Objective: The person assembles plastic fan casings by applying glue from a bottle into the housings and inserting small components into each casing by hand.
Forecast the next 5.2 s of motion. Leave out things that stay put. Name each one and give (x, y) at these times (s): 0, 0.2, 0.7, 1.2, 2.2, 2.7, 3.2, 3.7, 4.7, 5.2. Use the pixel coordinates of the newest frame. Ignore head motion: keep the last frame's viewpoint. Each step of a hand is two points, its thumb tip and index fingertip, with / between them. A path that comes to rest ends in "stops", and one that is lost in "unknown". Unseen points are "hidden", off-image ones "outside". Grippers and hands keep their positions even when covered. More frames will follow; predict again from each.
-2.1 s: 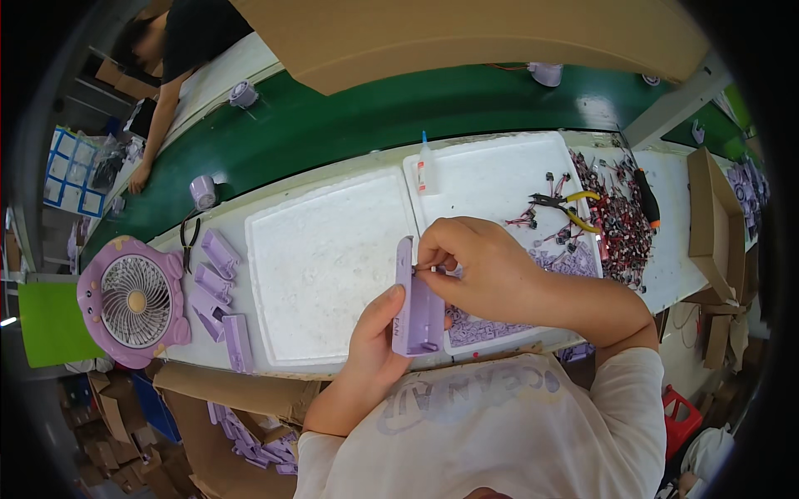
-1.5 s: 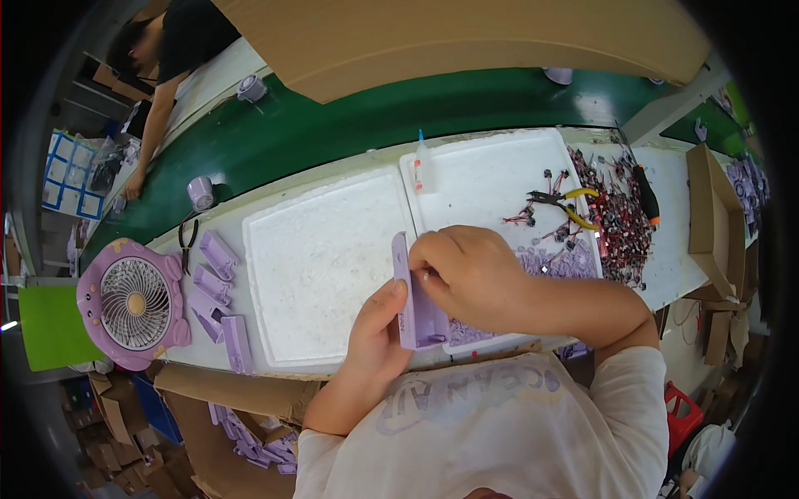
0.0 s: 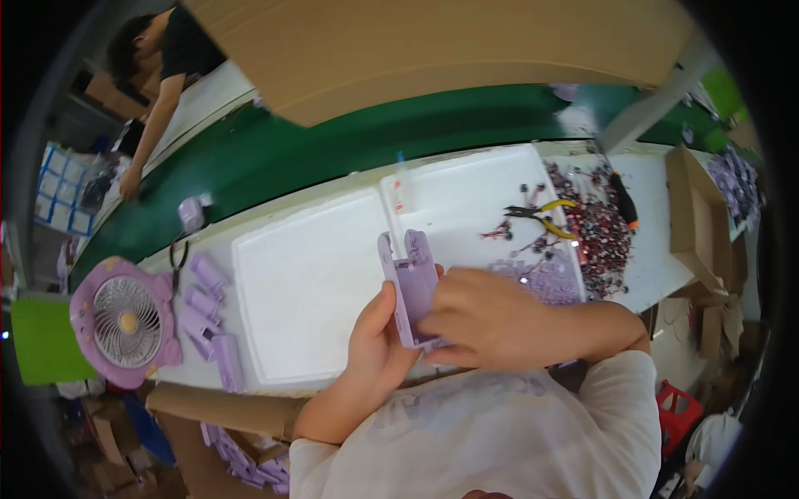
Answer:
purple plastic fan casing: (413, 293) (451, 211) (476, 96) (604, 108) stops
purple plastic fan casing: (226, 362) (226, 362) (226, 362) (226, 362) (226, 362) (226, 362) (232, 348) (228, 340) (347, 279) (367, 295)
purple plastic fan casing: (197, 331) (197, 331) (197, 331) (197, 331) (197, 331) (197, 331) (197, 331) (193, 325) (251, 329) (290, 331)
purple plastic fan casing: (207, 273) (207, 273) (207, 273) (207, 273) (207, 273) (207, 273) (207, 273) (205, 265) (244, 263) (272, 262)
purple plastic fan casing: (202, 303) (202, 303) (202, 303) (202, 303) (202, 303) (202, 303) (202, 303) (206, 295) (236, 278) (258, 266)
left hand: (389, 284)/(426, 264) (344, 318)/(363, 265) unknown
right hand: (440, 345)/(442, 327) (455, 284)/(466, 271) (452, 137)/(458, 123) (442, 177)/(444, 166) (483, 397)/(479, 381) (588, 482)/(559, 494) (560, 496)/(539, 497) (225, 295)/(218, 288) (365, 304)/(343, 272) (676, 451)/outside

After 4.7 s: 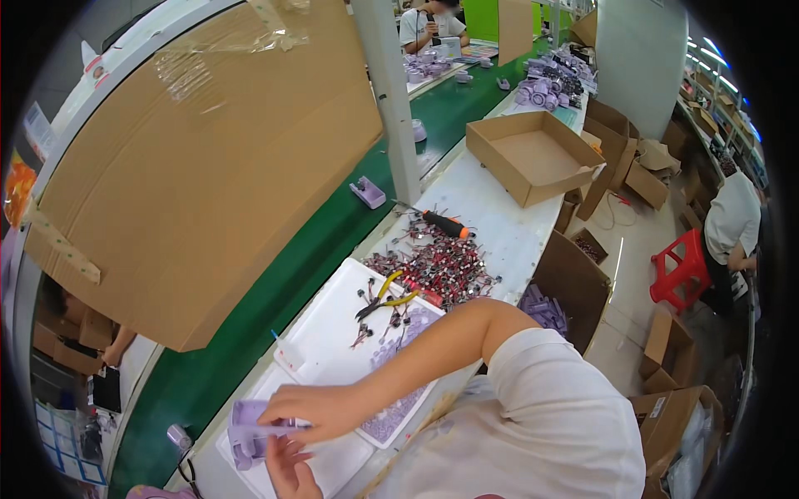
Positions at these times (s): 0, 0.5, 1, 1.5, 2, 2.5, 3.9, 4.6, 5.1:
purple plastic fan casing: (266, 428) (284, 430) (284, 428) (289, 429) (299, 428) (288, 417) (303, 447) (276, 441) (289, 433)
purple plastic fan casing: (259, 496) (281, 483) stops
purple plastic fan casing: (226, 456) (239, 445) stops
purple plastic fan casing: (229, 468) (234, 453) stops
left hand: (296, 461)/(277, 436) (310, 436)/(304, 420) (308, 437)/(304, 415) (335, 433)/(309, 416) (342, 432)/(322, 415) (313, 428)/(332, 404) (351, 447)/(339, 436) (303, 452)/(315, 421) (329, 442)/(331, 415)
right hand: (297, 438)/(269, 426) (392, 417)/(331, 485) outside (436, 415)/(437, 429) (361, 395)/(358, 390) (349, 394)/(338, 391) (254, 424)/(257, 419) (323, 411)/(312, 410) (345, 403)/(333, 398)

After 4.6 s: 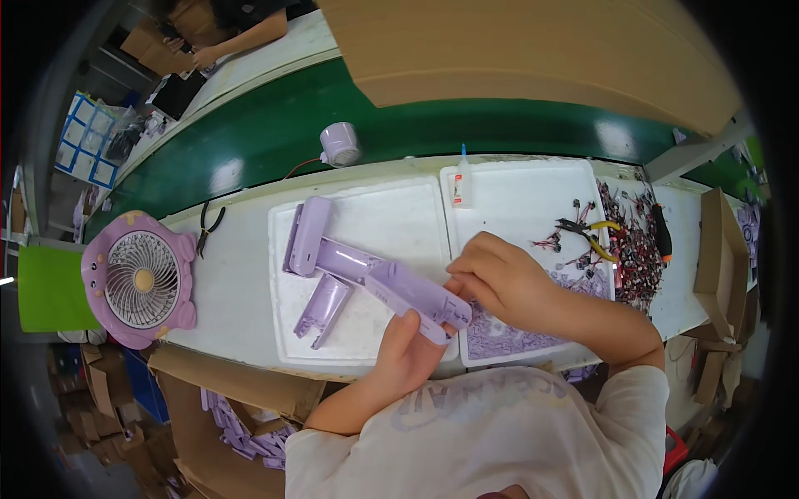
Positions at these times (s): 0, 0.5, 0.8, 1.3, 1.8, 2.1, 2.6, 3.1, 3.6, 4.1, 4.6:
purple plastic fan casing: (416, 298) (433, 307) (438, 322) (451, 327) (427, 283) (421, 287) (425, 290) (423, 291) (416, 303) (441, 307) (453, 309)
glue bottle with blue tip: (463, 182) (463, 182) (463, 182) (463, 182) (462, 185) (508, 196) (539, 282) (539, 280) (537, 185) stops
left hand: (404, 313)/(441, 283) (452, 332)/(464, 293) (474, 345)/(460, 296) (483, 340)/(469, 293) (433, 295)/(435, 267) (422, 305)/(431, 267) (434, 324)/(432, 274) (435, 321)/(425, 268) (435, 347)/(408, 279) (445, 328)/(443, 271) (462, 327)/(461, 273)
right hand: (464, 284)/(456, 274) (498, 300)/(496, 286) (489, 313)/(493, 304) (489, 300)/(498, 289) (481, 193)/(461, 173) (487, 199)/(480, 188) (492, 308)/(486, 298) (492, 303)/(488, 294) (551, 184)/(536, 163) (489, 286)/(487, 281) (494, 285)/(492, 276)

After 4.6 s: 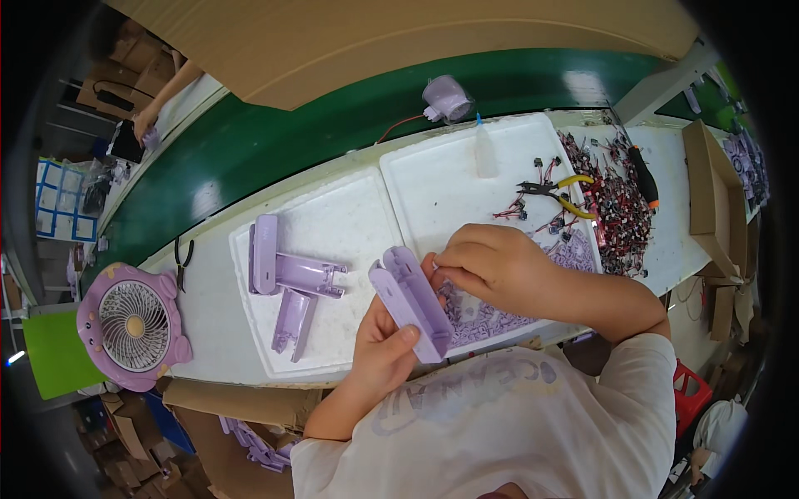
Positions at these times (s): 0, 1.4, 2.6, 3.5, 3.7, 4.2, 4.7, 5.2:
purple plastic fan casing: (411, 304) (406, 299) hidden (425, 298) (422, 303) (417, 307) (423, 310) (427, 313)
glue bottle with blue tip: (484, 152) (500, 144) (503, 251) (411, 172) stops
small wired component: (514, 208) hidden hidden (513, 211) (499, 228) (472, 249) (435, 276) (425, 277)
small wired component: (521, 216) hidden hidden (510, 217) (492, 230) (427, 249) stops
left hand: (418, 325)/(418, 263) (404, 313)/(411, 271) unknown
right hand: (453, 272)/(447, 263) (501, 172)/(491, 158) (456, 270)/(450, 258) (523, 225)/(527, 213) (509, 238)/(508, 226) (466, 287)/(455, 279) (455, 283)/(446, 272) (447, 275)/(435, 254)

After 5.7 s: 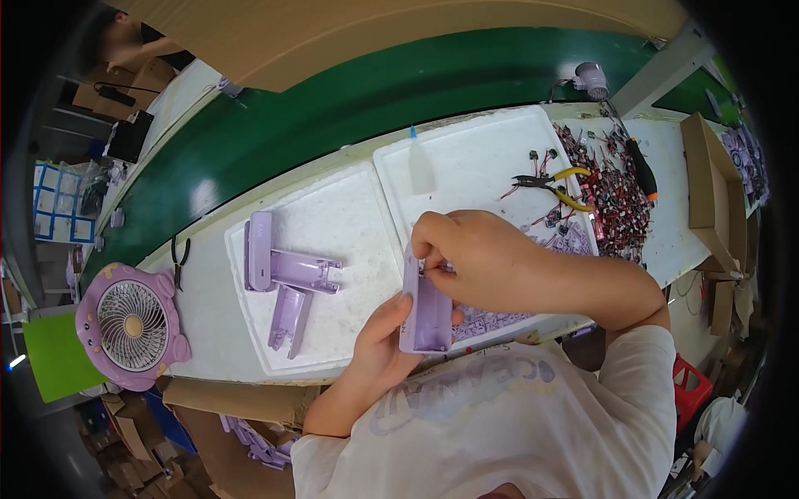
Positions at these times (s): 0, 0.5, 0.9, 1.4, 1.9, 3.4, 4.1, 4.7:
purple plastic fan casing: (426, 306) (425, 303) (412, 303) (441, 82) (573, 61) stops
purple plastic fan casing: (305, 271) (305, 271) (305, 271) (305, 271) (305, 271) (407, 299) (407, 317) (401, 284)
left hand: (399, 295)/(444, 285) (401, 290)/(441, 278) (382, 286)/(433, 267) outside/(399, 498) outside (393, 317)/(423, 273) (440, 343)/(412, 284) (403, 301)/(398, 274)
right hand: (440, 267)/(432, 251) (432, 265)/(422, 250) (440, 266)/(436, 239) (471, 109)/(481, 99) (363, 211)/(359, 195) (455, 283)/(439, 270) (459, 301)/(454, 292) (452, 271)/(452, 263)

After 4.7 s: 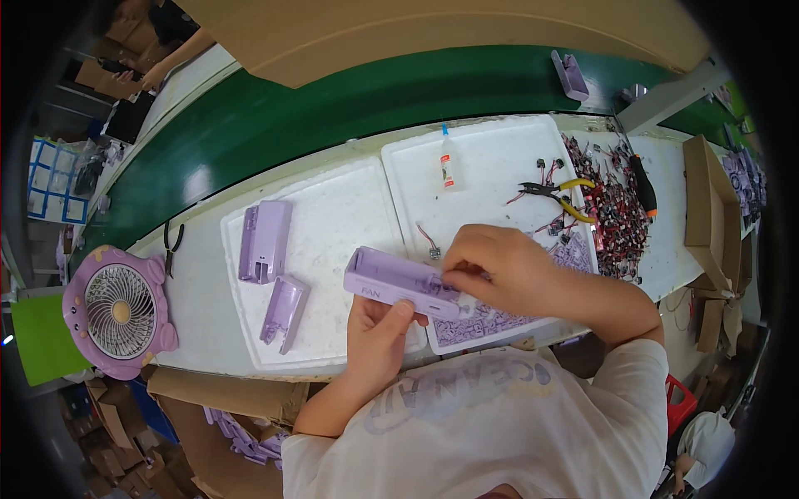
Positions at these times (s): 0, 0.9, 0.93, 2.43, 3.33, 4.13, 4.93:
purple plastic fan casing: (401, 283) (385, 285) (385, 285) (388, 289) (379, 295) (407, 300) (364, 291)
glue bottle with blue tip: (448, 163) (503, 272) (502, 273) (489, 249) (463, 155) stops
left hand: (405, 300)/(400, 273) (382, 299)/(392, 267) (381, 299)/(392, 267) (388, 311)/(390, 270) (344, 302)/(355, 269) (412, 328)/(405, 268) (365, 310)/(351, 258)
right hand: (456, 273)/(457, 265) (460, 297)/(461, 285) (458, 300)/(459, 288) (447, 273)/(451, 267) (438, 276)/(447, 268) (438, 272)/(432, 259) (441, 267)/(445, 260)

